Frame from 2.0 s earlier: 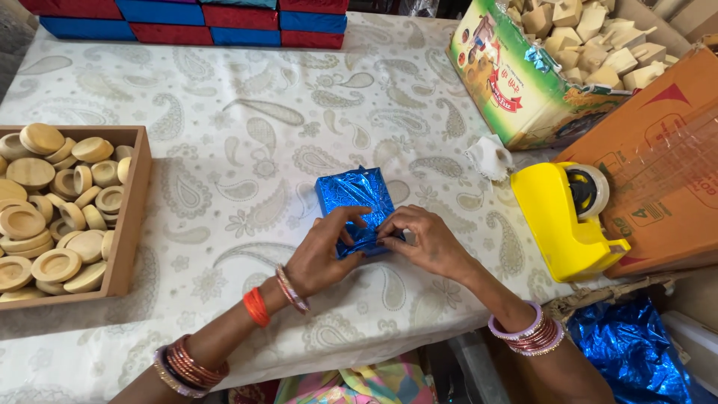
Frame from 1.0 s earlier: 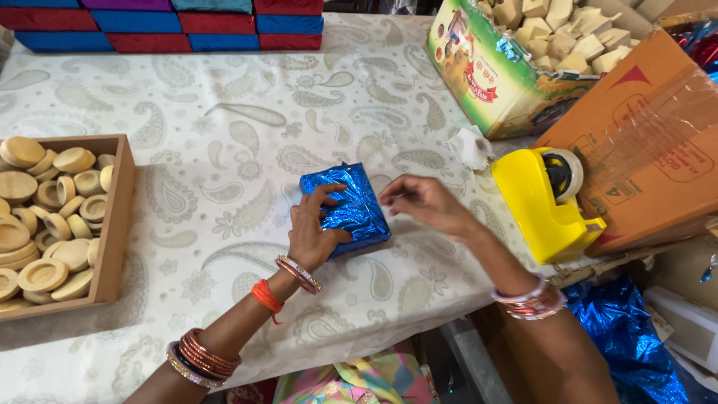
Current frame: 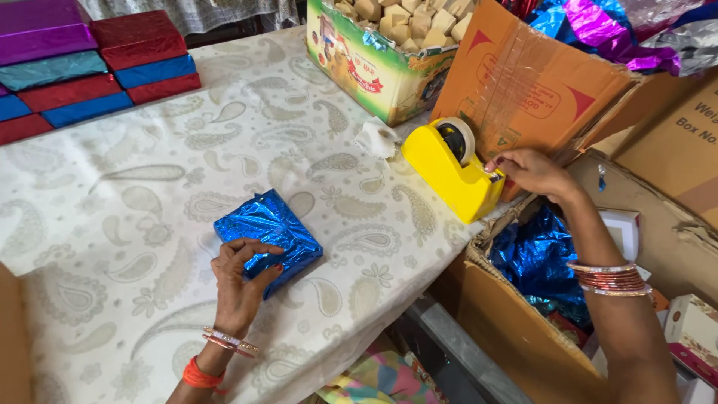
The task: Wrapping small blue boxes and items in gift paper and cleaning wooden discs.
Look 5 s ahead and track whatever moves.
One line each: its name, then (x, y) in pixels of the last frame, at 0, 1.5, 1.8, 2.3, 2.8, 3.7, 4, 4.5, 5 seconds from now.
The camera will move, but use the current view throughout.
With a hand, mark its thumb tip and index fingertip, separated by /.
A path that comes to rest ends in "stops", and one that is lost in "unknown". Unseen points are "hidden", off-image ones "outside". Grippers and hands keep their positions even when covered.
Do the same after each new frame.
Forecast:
left hand: (281, 272)/(278, 254) (281, 273)/(278, 257) (281, 273)/(279, 258) (281, 269)/(276, 248) (280, 267)/(242, 225) (284, 269)/(257, 224) (284, 269)/(260, 225) (283, 272)/(254, 216) (283, 272)/(259, 222)
right hand: (498, 164)/(489, 170) (502, 190)/(507, 175) (500, 187)/(514, 173) (511, 196)/(512, 181) (356, 281)/(360, 279) (297, 257)/(288, 256) (291, 259)/(286, 255) (287, 259)/(290, 186) (295, 222)/(301, 190)

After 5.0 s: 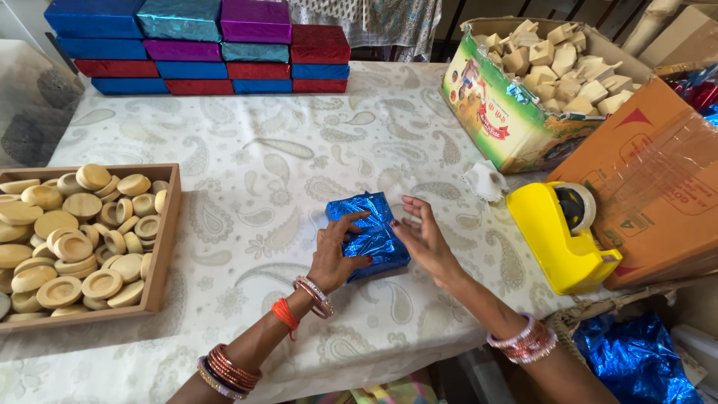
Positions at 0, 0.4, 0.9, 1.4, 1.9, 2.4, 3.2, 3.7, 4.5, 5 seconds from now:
blue foil-wrapped box: (368, 233) (365, 235) (364, 236) (360, 225) (376, 204) (371, 207) (370, 186) (369, 181) (372, 182) (332, 183)
left hand: (370, 267)/(366, 216) (370, 266)/(368, 221) (367, 267)/(370, 232) (363, 253)/(364, 221) (345, 185)/(356, 162) (335, 177)/(334, 177) (317, 152)/(329, 179) (319, 162)/(323, 177) (355, 206)/(327, 177) (292, 178)/(278, 150)
right hand: (395, 227)/(407, 202) (386, 310)/(379, 264) (387, 294)/(374, 269) (394, 264)/(370, 259) (397, 164)/(379, 144) (409, 231)/(397, 209) (410, 174)/(401, 180) (409, 184)/(414, 138) (392, 220)/(399, 156) (355, 230)/(370, 186)

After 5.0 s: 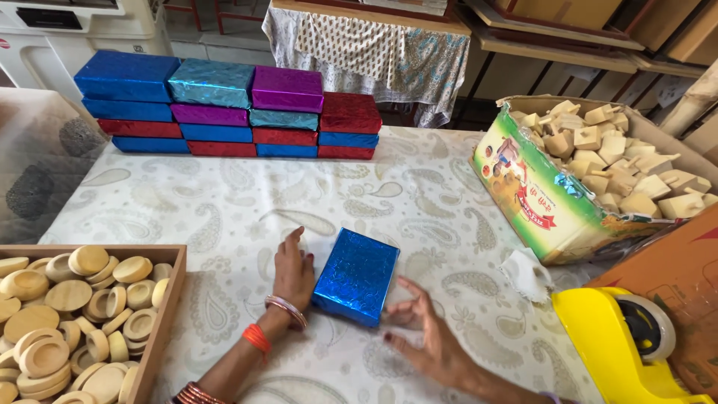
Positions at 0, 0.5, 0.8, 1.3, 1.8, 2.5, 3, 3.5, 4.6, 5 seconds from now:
blue foil-wrapped box: (357, 276) (358, 275) (357, 262) (400, 110) (363, 93) (363, 100) stops
left hand: (310, 258)/(298, 226) (313, 248)/(316, 243) (303, 231)/(309, 233) (304, 235)/(308, 236) (306, 234)/(316, 241) (306, 235)/(315, 241) (297, 234)/(304, 237) (305, 237)/(306, 246) (348, 241)/(328, 249) (396, 253)/(367, 255)
right hand: (383, 342)/(400, 280) (390, 297)/(368, 248) (389, 288)/(369, 257) (407, 136)/(415, 108) (362, 111)/(371, 86) (390, 60)/(446, 28) (489, 328)/(486, 304) (391, 396)/(408, 386) (300, 402)/outside (322, 372)/(302, 344)

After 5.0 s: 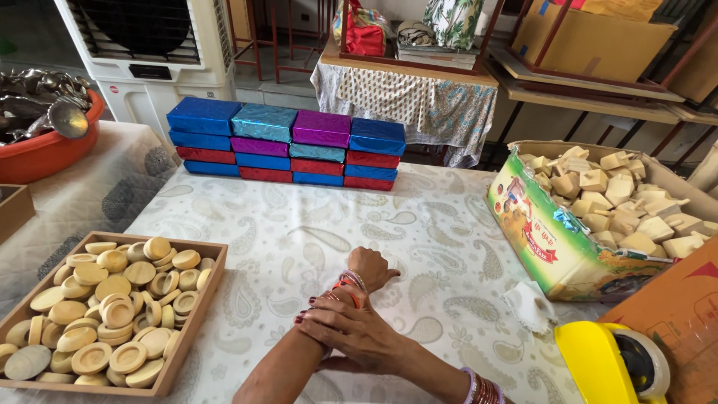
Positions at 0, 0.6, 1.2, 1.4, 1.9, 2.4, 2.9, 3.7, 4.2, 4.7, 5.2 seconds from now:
blue foil-wrapped box: (377, 137) (377, 137) (377, 137) (377, 137) (378, 133) (386, 135) (398, 127) (376, 116) (325, 128) (324, 126) (373, 130)
purple foil-wrapped box: (322, 127) (322, 127) (322, 127) (322, 127) (323, 126) (322, 125) (319, 126) (370, 198) (364, 220) (363, 219) (369, 216)
left hand: (400, 272)/(374, 273) (367, 276)/(365, 261) (334, 206)/(332, 194) (316, 155)/(322, 143) (337, 147)/(345, 116) (336, 142)/(346, 119) (344, 141)/(346, 135) (380, 231)/(387, 218) (378, 248)/(396, 235) (377, 249)/(389, 235) (383, 245)/(398, 224)
right hand: (317, 362)/(300, 330) (335, 309)/(364, 256) (377, 204)/(392, 172) (400, 171)/(411, 139) (387, 155)/(387, 119) (402, 155)/(401, 133) (410, 150)/(414, 127) (390, 136)/(391, 111) (336, 146)/(336, 124) (335, 144)/(335, 123) (388, 147)/(389, 126)

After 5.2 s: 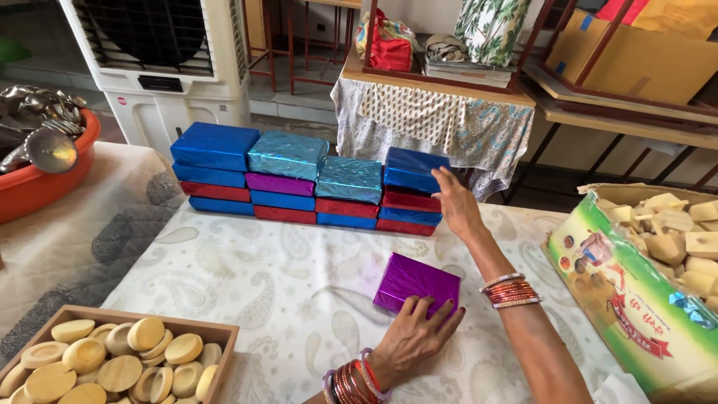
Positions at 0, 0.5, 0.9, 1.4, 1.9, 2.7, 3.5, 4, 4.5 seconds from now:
blue foil-wrapped box: (416, 171) (438, 177) (427, 174) (425, 170) (421, 180) stops
purple foil-wrapped box: (417, 287) (391, 175) (368, 149) (363, 160) (365, 158) (357, 177) stops
left hand: (439, 333)/(459, 307) (405, 209)/(428, 182) (375, 162)/(388, 137) (381, 173)/(386, 167) (387, 181)/(393, 157) (375, 365)/(356, 327) (340, 326)/(347, 333) (349, 325)/(352, 347) (360, 336)/(354, 347)
right hand: (436, 193)/(437, 169) (445, 200)/(437, 180) (459, 200)/(444, 177) (452, 193)/(443, 173) (441, 202)/(443, 167) outside/(386, 383) (649, 245)/(688, 207) unknown

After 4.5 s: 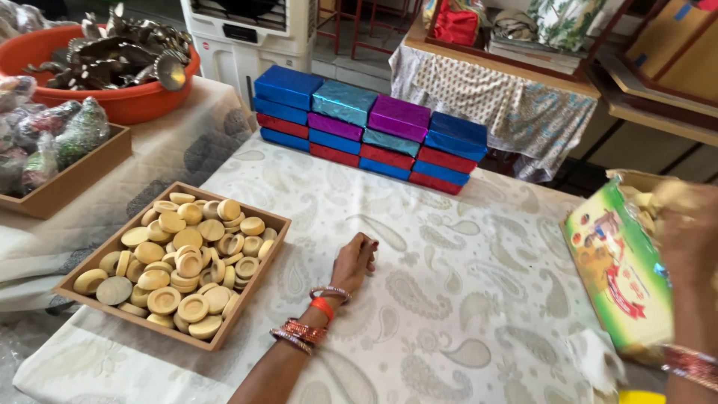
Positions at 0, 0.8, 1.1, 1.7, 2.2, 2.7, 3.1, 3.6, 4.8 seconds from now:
left hand: (377, 242)/(371, 251) (377, 246)/(429, 317) (386, 238)/(488, 307) (391, 261)/(492, 315) (400, 268)/(488, 304) (393, 268)/(505, 329) (395, 270)/(505, 329) (398, 267)/(500, 327) (413, 279)/(500, 339)

